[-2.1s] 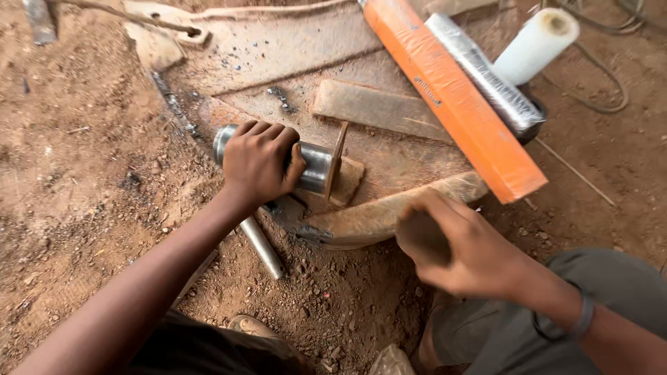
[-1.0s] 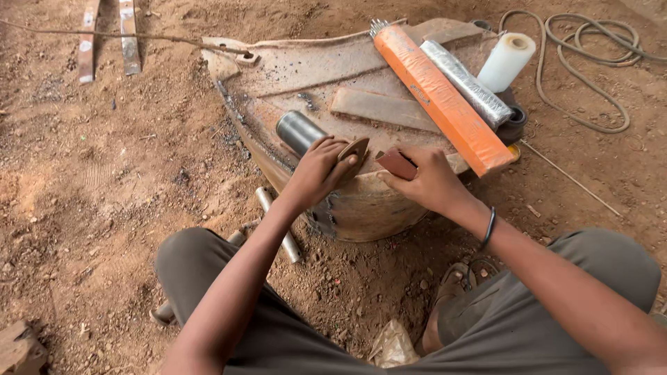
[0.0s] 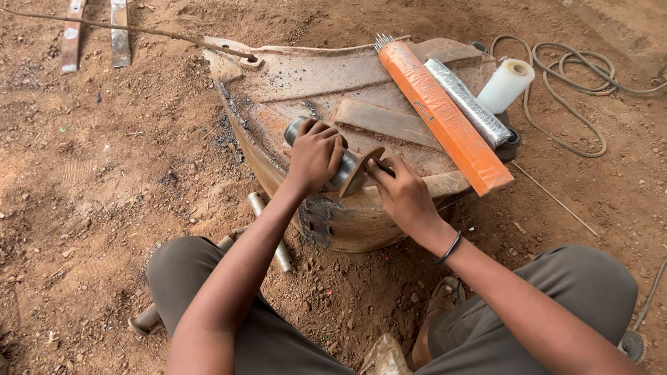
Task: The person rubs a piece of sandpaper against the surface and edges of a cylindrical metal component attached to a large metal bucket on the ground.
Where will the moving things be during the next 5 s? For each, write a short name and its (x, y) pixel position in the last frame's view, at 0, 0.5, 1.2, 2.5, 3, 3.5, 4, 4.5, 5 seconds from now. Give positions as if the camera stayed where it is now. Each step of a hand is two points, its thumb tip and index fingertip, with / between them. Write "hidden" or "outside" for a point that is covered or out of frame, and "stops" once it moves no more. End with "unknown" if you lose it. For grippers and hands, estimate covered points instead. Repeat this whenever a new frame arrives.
steel cylindrical pin with rusty flange: (331, 157) (329, 158) (328, 160) (321, 163) stops
reddish-brown piece of sandpaper: (381, 168) (382, 166) (385, 160) (378, 176) (365, 186) (381, 166) (376, 172) (363, 181) (381, 167)
left hand: (340, 141)/(337, 148) (339, 145)/(339, 153) (347, 144)/(344, 153) (341, 157)/(336, 151) (342, 154)/(337, 150) (342, 156)/(337, 154) (340, 161)/(337, 156) (349, 170)/(335, 156) (348, 163)/(339, 157)
right hand: (374, 181)/(369, 164) (378, 184)/(368, 177) (376, 170)/(371, 160) (364, 154)/(358, 163) (344, 172)/(356, 176) (363, 150)/(354, 171) (361, 157)/(353, 172) (343, 172)/(348, 177) (367, 153)/(356, 171)

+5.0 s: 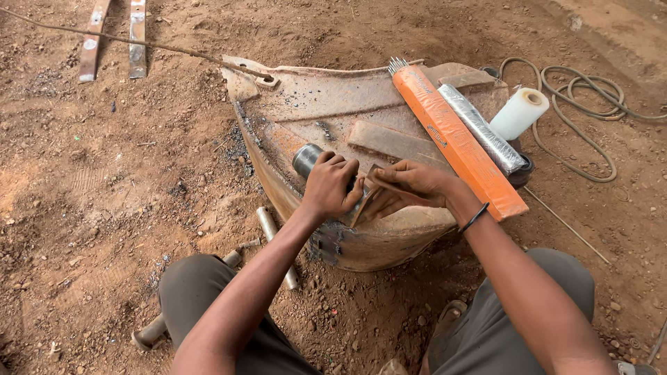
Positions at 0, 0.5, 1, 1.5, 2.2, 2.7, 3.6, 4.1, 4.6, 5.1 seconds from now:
steel cylindrical pin with rusty flange: (332, 182) (331, 181) (334, 184) (332, 183) (329, 188) (332, 183) (348, 168) stops
reddish-brown piece of sandpaper: (394, 186) (376, 201) (399, 186) (373, 198) (362, 218) (389, 183) (435, 167) (404, 176) (409, 168) (391, 185)
left hand: (360, 181)/(351, 175) (363, 188)/(349, 175) (354, 186)/(348, 178) (356, 195)/(348, 174) (358, 185)/(347, 176) (355, 182)/(348, 175) (375, 164)/(371, 161) (363, 192)/(363, 148) (357, 191)/(363, 150) (355, 191)/(360, 149)
right hand: (380, 172)/(368, 189) (365, 185)/(368, 189) (382, 170)/(372, 190) (359, 191)/(369, 194) (356, 203)/(367, 203) (387, 179)/(369, 184) (434, 179)/(441, 167) (399, 189)/(380, 172) (406, 181)/(392, 171) (394, 199)/(377, 179)

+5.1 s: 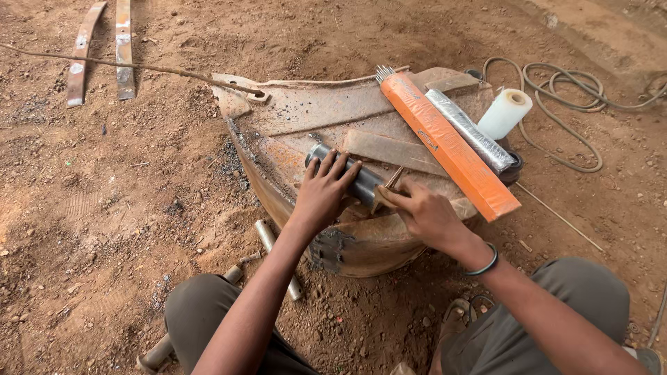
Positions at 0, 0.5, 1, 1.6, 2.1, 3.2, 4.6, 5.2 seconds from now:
reddish-brown piece of sandpaper: (391, 195) (411, 172) (389, 196) (404, 179) (424, 170) (391, 188) (387, 195) (398, 181)
right hand: (394, 207)/(376, 189) (408, 178)/(396, 166) (393, 206)/(378, 190) (401, 188)/(384, 173) (425, 180)/(415, 168) (398, 200)/(379, 176) (389, 203)/(373, 185) (402, 189)/(383, 174)

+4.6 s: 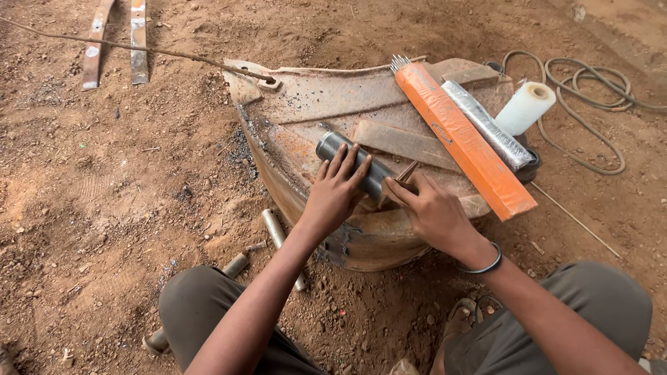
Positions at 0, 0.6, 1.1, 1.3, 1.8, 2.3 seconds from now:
reddish-brown piece of sandpaper: (397, 191) (408, 177) (407, 185) (415, 174) (414, 171) (420, 173)
right hand: (399, 199)/(383, 180) (412, 185)/(394, 169) (409, 196)/(391, 182) (418, 188)/(401, 168) (412, 179)/(406, 164) (412, 179)/(408, 168)

